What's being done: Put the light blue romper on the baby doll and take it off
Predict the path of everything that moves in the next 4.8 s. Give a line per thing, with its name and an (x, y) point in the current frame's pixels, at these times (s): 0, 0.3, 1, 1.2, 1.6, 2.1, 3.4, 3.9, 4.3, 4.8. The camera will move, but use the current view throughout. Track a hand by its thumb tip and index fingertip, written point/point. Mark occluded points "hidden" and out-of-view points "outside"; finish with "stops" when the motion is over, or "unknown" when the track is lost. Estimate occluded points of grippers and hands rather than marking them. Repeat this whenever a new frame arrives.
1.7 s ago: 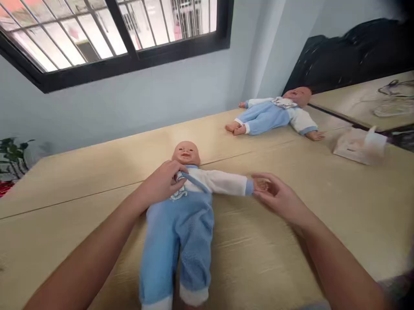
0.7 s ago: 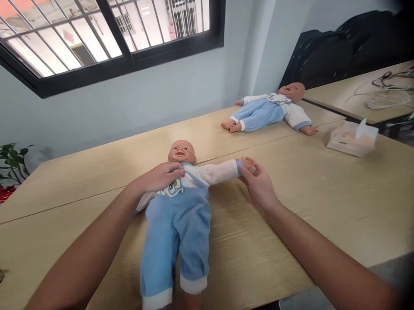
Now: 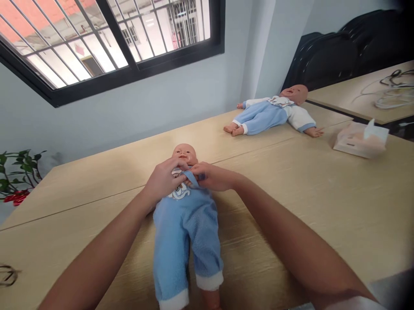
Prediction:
baby doll in white top: (184, 202) (184, 200) (186, 202) (187, 200) (191, 200) (189, 197) (195, 201) stops
light blue romper: (186, 220) (186, 219) (188, 220) (188, 220) (194, 225) (189, 217) (196, 218) (196, 219) (195, 223) (197, 218)
left hand: (182, 173)/(186, 170) (186, 165)/(186, 165) (196, 188)/(195, 182) (197, 197)/(201, 192) (207, 219)/(221, 217) (173, 168)/(171, 159) (243, 245)/(253, 234) outside outside (173, 288)/(173, 281)
right hand: (198, 182)/(192, 187) (192, 175)/(192, 178) (206, 175)/(208, 183) (215, 173)/(216, 180) (206, 159)/(207, 167) (208, 172)/(212, 174) (244, 192)/(238, 182) (230, 282)/(225, 277) (232, 304)/(227, 309) outside

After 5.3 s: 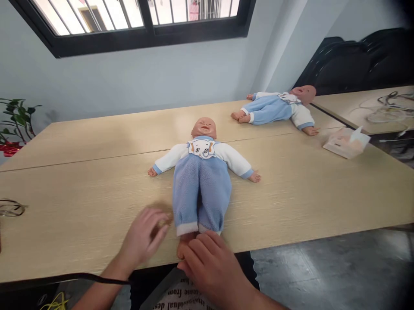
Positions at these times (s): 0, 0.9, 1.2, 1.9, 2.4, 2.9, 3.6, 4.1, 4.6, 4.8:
baby doll in white top: (202, 168) (204, 169) (205, 172) (205, 169) (203, 169) (185, 156) (107, 127) (76, 129) (87, 130) (87, 130)
light blue romper: (202, 183) (204, 189) (205, 192) (204, 190) (203, 189) (193, 167) (115, 129) (84, 130) (93, 133) (93, 133)
left hand: (164, 225)/(168, 220) (185, 147)/(187, 140) (183, 155)/(186, 150) unknown
right hand: (186, 257)/(187, 258) (216, 147)/(218, 140) (225, 153)/(226, 154) (224, 176)/(230, 164) (223, 166)/(222, 161) (198, 140)/(192, 140) (219, 134)/(213, 132) (219, 132)/(212, 131) (227, 129)/(224, 128) (243, 119)/(248, 114)

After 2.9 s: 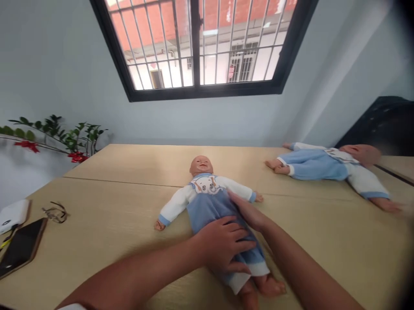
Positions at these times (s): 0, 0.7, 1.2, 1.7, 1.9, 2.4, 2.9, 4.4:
baby doll in white top: (212, 205) (147, 159) (121, 157) (126, 157) stops
light blue romper: (219, 220) (152, 160) (127, 157) (131, 159) stops
baby doll in white top: (329, 163) (329, 163) (329, 163) (329, 163) (329, 163) (329, 163) (293, 170) (225, 226)
light blue romper: (314, 164) (314, 164) (314, 164) (314, 164) (314, 164) (314, 164) (283, 175) (223, 251)
left hand: (252, 275)/(256, 245) (169, 158)/(169, 157) (146, 150)/(145, 151) (214, 191)/(217, 192) (220, 197)/(222, 198) (218, 192)/(219, 194) (215, 189)/(216, 188) (259, 211)/(261, 197)
right hand: (228, 191)/(221, 187) (249, 185)/(242, 180) (250, 183)/(242, 180) (260, 181)/(255, 178) (278, 173)/(284, 169) (287, 170)/(291, 168) (271, 193)/(270, 190) (244, 201)/(237, 202)

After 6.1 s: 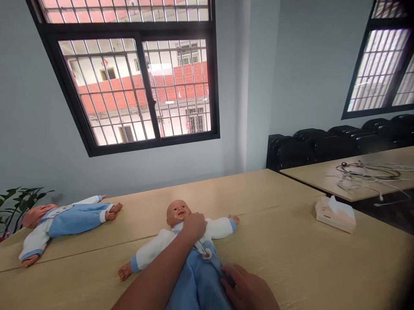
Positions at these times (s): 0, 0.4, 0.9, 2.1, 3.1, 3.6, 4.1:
baby doll in white top: (191, 250) (187, 244) (182, 245) (187, 245) (190, 243) (192, 243) (172, 281)
light blue romper: (199, 280) (189, 270) (183, 268) (183, 278) hidden hidden hidden
left hand: (208, 222)/(204, 218) (174, 233)/(177, 230) (168, 243)/(170, 235) outside (176, 239)/(179, 231) (178, 240)/(180, 230) outside
right hand: (223, 280)/(218, 276) (205, 243)/(200, 241) (160, 225)/(162, 235) (177, 228)/(175, 222) unknown

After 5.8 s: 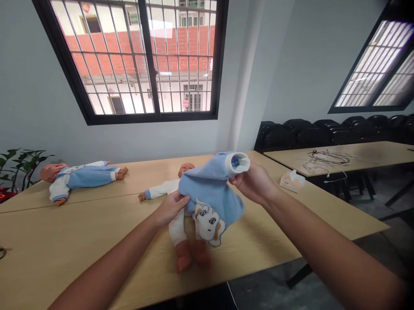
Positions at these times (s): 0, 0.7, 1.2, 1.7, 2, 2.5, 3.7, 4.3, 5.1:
light blue romper: (210, 196) (189, 253) (188, 238) (190, 237) (190, 233) (190, 242) (188, 246) (189, 244) hidden
left hand: (190, 194)/(195, 190) (190, 207)/(191, 210) (172, 200)/(170, 206) (174, 231)/(174, 213) (173, 230)/(174, 215) (171, 221)/(173, 219) (164, 230)/(179, 228) (169, 234)/(181, 232) unknown
right hand: (232, 160)/(230, 160) (225, 258)/(205, 254) (198, 194)/(196, 194) (184, 194)/(183, 182) (200, 184)/(196, 180) (176, 224)/(174, 214) (187, 243)/(184, 246) (185, 243)/(191, 246) (172, 224)/(183, 228)

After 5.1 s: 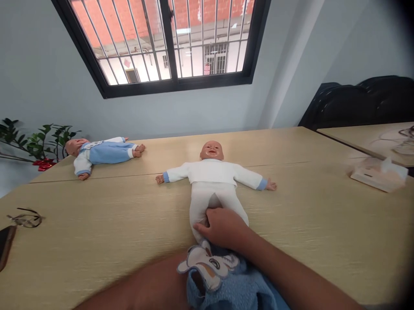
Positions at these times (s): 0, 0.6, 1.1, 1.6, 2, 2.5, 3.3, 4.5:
baby doll in white top: (213, 183) (214, 176) (214, 176) (214, 178) (214, 178) (216, 178) (219, 179) (222, 178)
light blue romper: hidden hidden (228, 263) (222, 260) (211, 253) (205, 250) (209, 250) (208, 257)
right hand: (194, 221)/(208, 225) (202, 198)/(197, 192) (202, 227)/(202, 215) (197, 212)/(198, 200) (197, 205)/(199, 206) unknown

